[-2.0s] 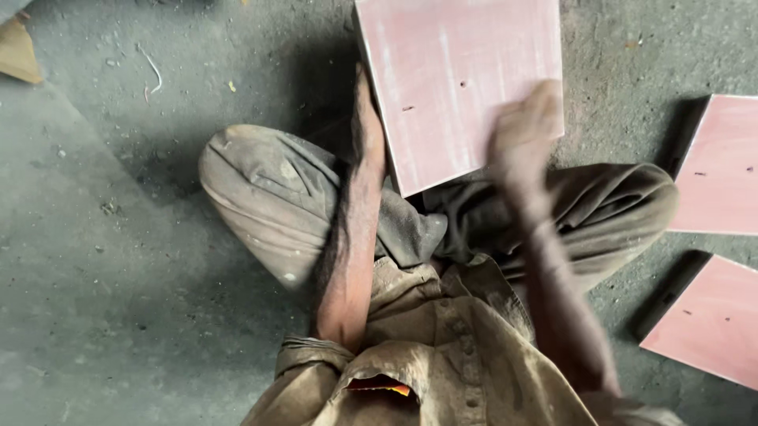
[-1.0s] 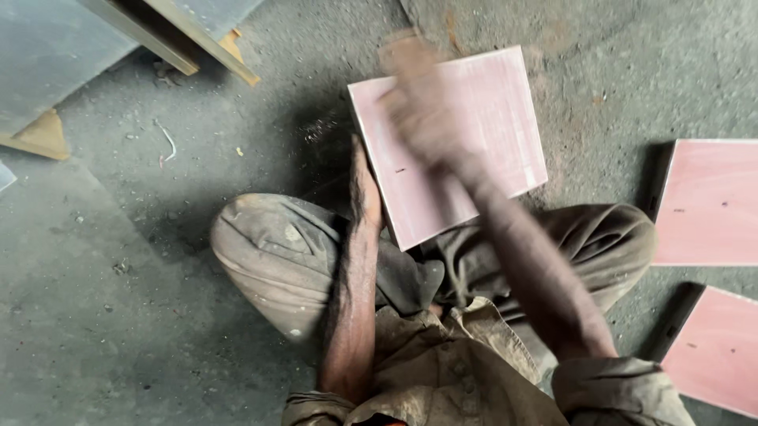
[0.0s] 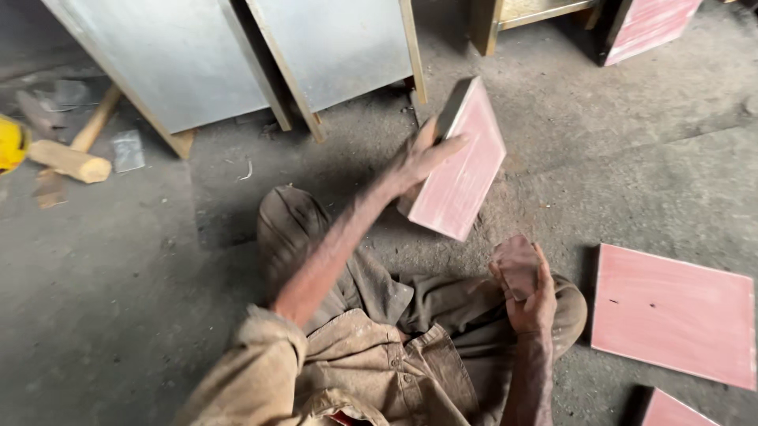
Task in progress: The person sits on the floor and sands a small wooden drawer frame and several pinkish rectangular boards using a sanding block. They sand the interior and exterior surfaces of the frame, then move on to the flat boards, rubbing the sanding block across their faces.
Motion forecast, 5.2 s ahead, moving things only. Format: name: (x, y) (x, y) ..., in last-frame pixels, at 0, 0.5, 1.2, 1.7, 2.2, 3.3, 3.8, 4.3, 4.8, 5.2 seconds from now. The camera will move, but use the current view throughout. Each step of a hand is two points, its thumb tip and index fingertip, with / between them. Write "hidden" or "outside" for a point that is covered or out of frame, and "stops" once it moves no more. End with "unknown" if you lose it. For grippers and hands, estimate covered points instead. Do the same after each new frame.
pale pink board: (459, 163) (428, 106) (411, 77) (407, 71) stops
pink board with white streaks: (649, 25) (649, 25) (649, 25) (649, 25) (649, 25) (649, 25) (658, 28) (666, 30) (486, 161) (426, 202)
worn pinkish sandpaper piece: (516, 264) (502, 262) (501, 259) (506, 252) (531, 247) (594, 232) (593, 229) (595, 239) (575, 245) (610, 346)
left hand: (462, 141)/(449, 113) (446, 71)/(430, 62) (416, 55)/(400, 6) (241, 214)/(240, 211) (214, 235)/(200, 201) (629, 27)/outside unknown
right hand: (541, 260)/(531, 240) (515, 266)/(501, 248) (489, 282)/(501, 259) (502, 269)/(490, 258) (533, 254)/(531, 227) (542, 282)/(555, 260) (529, 266)/(534, 250) (535, 272)/(541, 259) (560, 260)/(563, 258) (562, 351)/(570, 349)

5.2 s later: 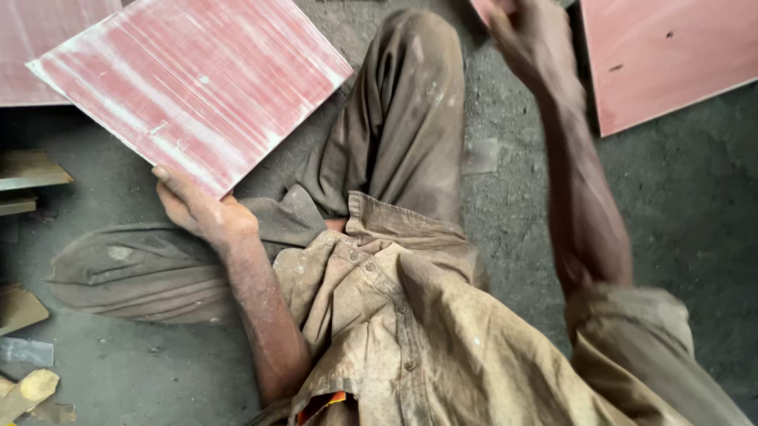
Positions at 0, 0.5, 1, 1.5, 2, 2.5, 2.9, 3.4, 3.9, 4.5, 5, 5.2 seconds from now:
pink board with white streaks: (201, 83) (236, 68) (248, 48) (255, 74) (261, 80) (264, 80) (264, 77) (259, 56) (266, 54) (262, 53) (260, 28) (260, 32)
worn pinkish sandpaper piece: (488, 9) outside stops
flat gray metal scraper: (480, 156) (460, 135) (432, 104) (291, 31) (287, 36) (301, 49) (278, 40) outside outside (366, 83) (277, 64) (275, 65)
left hand: (160, 176)/(167, 153) (150, 149)/(190, 129) (186, 135)/(203, 112) (195, 141)/(212, 120) (196, 144)/(217, 119) (205, 143)/(230, 118) (209, 140)/(234, 115) (208, 135)/(225, 113) (211, 133)/(228, 112) (201, 134)/(220, 107) (193, 113)/(226, 97) (197, 114)/(225, 94)
right hand: (478, 40)/(483, 27) (491, 151)/(512, 132) (424, 112)/(424, 101) (283, 48)/(303, 41) (280, 52)/(299, 52) (292, 51)/(293, 52) (271, 53)/(280, 51) outside outside (346, 97)/(347, 80) (262, 87)/(256, 63) (263, 87)/(257, 63)

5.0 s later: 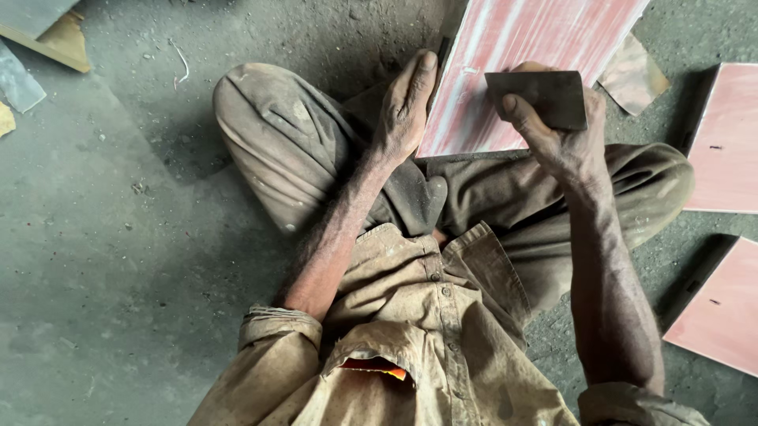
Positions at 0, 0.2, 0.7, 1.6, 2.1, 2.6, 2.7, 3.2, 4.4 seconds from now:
pink board with white streaks: (527, 57) (526, 60) (534, 59) (561, 47) (556, 54) (568, 49) (567, 49) (568, 53) (577, 60)
flat gray metal scraper: (537, 99) (536, 99) (544, 103) (563, 119) (566, 109) (573, 102) (569, 105) (582, 107) (553, 129)
left hand: (424, 64)/(441, 71) (428, 67)/(447, 70) (437, 72)/(457, 64) (459, 79)/(480, 72) (457, 76)/(475, 62) (465, 74)/(481, 54) (468, 76)/(484, 58) (473, 74)/(484, 54) (483, 74)/(500, 61)
right hand: (506, 103)/(513, 81) (507, 104)/(518, 82) (515, 108)/(526, 98) (526, 134)/(522, 90) (535, 106)/(533, 94) (537, 102)/(536, 86) (539, 101)/(537, 85) (546, 112)/(545, 102) (550, 135)/(552, 94)

